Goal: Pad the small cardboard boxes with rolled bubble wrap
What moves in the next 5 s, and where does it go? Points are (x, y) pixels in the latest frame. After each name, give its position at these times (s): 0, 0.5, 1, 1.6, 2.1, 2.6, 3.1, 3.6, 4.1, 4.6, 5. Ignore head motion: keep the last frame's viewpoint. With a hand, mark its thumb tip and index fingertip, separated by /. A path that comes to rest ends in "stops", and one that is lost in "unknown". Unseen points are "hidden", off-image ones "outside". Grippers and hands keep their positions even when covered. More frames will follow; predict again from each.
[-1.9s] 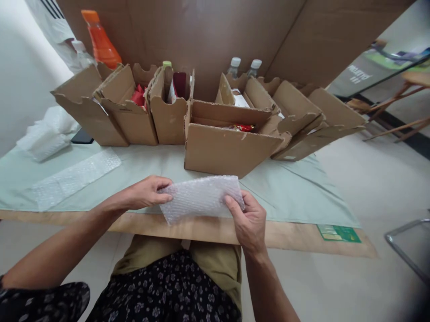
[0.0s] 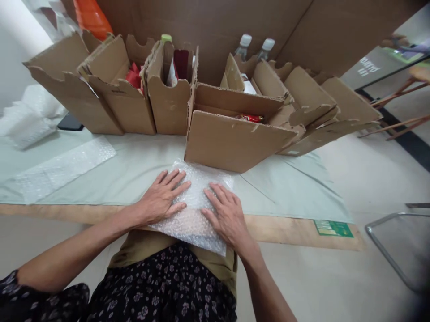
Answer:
wide bubble wrap sheet: (195, 206) hidden hidden (198, 210) (202, 207) (199, 200) (198, 204) (201, 214) (180, 202) (177, 202) (178, 199)
right hand: (203, 207)/(203, 191) (205, 204)/(207, 181) (209, 221)/(210, 199) (232, 239)/(216, 228) (238, 214)/(237, 219) (226, 210)/(236, 195) (223, 197)/(222, 195) (205, 259)/(193, 252) (166, 248)/(158, 236) (194, 229)/(190, 220) (184, 233)/(179, 222)

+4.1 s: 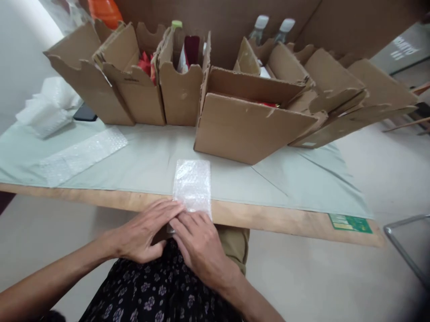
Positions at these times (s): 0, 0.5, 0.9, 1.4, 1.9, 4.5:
wide bubble wrap sheet: (192, 190) (189, 190) (189, 187) (191, 189) (191, 184) (274, 132)
left hand: (162, 232)/(184, 207) (176, 214)/(184, 208) (176, 204)/(181, 194) (179, 206)/(188, 199) (183, 197)/(188, 185) (215, 137)/(222, 133)
right hand: (180, 232)/(171, 220) (205, 216)/(202, 207) (196, 220)/(191, 209) (201, 200)/(194, 197) (202, 196)/(196, 188) (266, 118)/(277, 123)

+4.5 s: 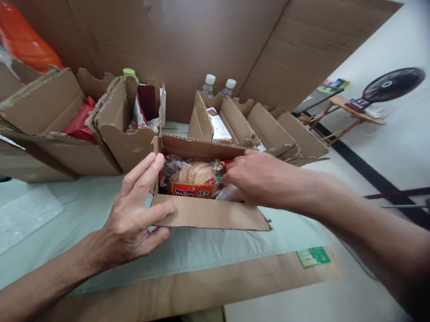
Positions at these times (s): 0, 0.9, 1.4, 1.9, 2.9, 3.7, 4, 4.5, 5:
wide bubble wrap sheet: (230, 192) (239, 195) (239, 195) (239, 195) (239, 195) hidden hidden hidden hidden
small cardboard box with cracker packet: (205, 185) (212, 193) (221, 230) (197, 215) (198, 190) (182, 152) (180, 136) stops
left hand: (167, 213)/(173, 212) (179, 237)/(158, 187) (152, 262)/(132, 216) (154, 212)/(134, 181) (181, 237)/(174, 203) (162, 204)/(150, 173) (162, 202)/(150, 173) (162, 204)/(155, 178) (162, 205)/(155, 180)
right hand: (221, 176)/(232, 181) (236, 225)/(238, 208) (238, 269)/(240, 250) (231, 254)/(237, 227) (209, 224)/(210, 215) (179, 199)/(174, 187) (174, 189)/(171, 169) (191, 182)/(189, 171) (238, 172)/(235, 173)

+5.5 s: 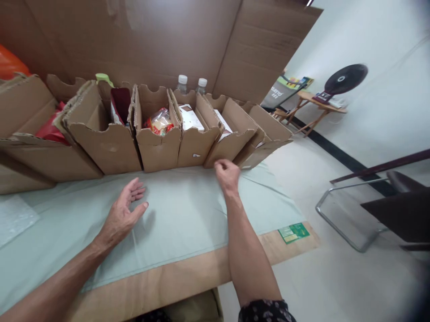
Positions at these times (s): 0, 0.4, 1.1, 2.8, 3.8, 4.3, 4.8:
narrow bubble wrap strip: (15, 219) (15, 219) (15, 219) (15, 219) outside outside (141, 270)
small cardboard box with red and white pouch: (107, 130) (107, 130) (107, 130) (184, 172) (181, 168) stops
left hand: (146, 200)/(138, 178) (146, 200)/(138, 178) (144, 202)/(150, 188) unknown
right hand: (218, 161)/(216, 162) (243, 154)/(249, 151) (110, 147)/(90, 125) (204, 198)/(204, 191) (201, 200)/(204, 200) (167, 285)/(166, 250) (198, 257)/(185, 257)

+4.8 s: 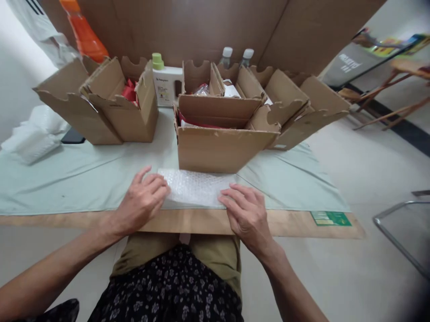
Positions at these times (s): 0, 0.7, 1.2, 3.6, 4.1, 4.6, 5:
narrow bubble wrap strip: (195, 189) (194, 196) (194, 194) (158, 187) (157, 183) (154, 184) (156, 190)
left hand: (160, 193)/(167, 196) (181, 219)/(187, 198) (175, 213)/(180, 202) (150, 215)/(156, 216) (142, 203)/(147, 190) (148, 206)/(147, 190) (146, 204)/(151, 198)
right hand: (231, 204)/(220, 201) (202, 207)/(200, 193) (218, 187)/(218, 179) (179, 228)/(172, 199) (169, 199)/(168, 183) (170, 204)/(161, 203) (168, 200)/(165, 192)

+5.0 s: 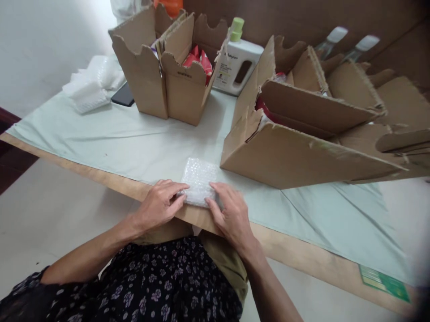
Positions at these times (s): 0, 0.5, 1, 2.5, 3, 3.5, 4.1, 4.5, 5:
narrow bubble wrap strip: (200, 182) (200, 187) (202, 185) (282, 130) (287, 134) (294, 130) stops
small cardboard box with red and white pouch: (306, 140) (306, 140) (306, 140) (314, 149) (314, 148) (285, 151) (274, 139) (225, 145) (200, 125)
left hand: (184, 193)/(190, 187) (186, 197)/(195, 190) (185, 192)/(178, 167) (291, 145)/(301, 142) (290, 143)/(309, 130) unknown
right hand: (211, 198)/(207, 187) (210, 204)/(203, 195) (211, 192)/(206, 185) (308, 124)/(304, 133) (324, 131)/(312, 137) (337, 183)/(331, 170) (326, 194)/(317, 173) (273, 160)/(276, 139) (251, 115)/(260, 99)

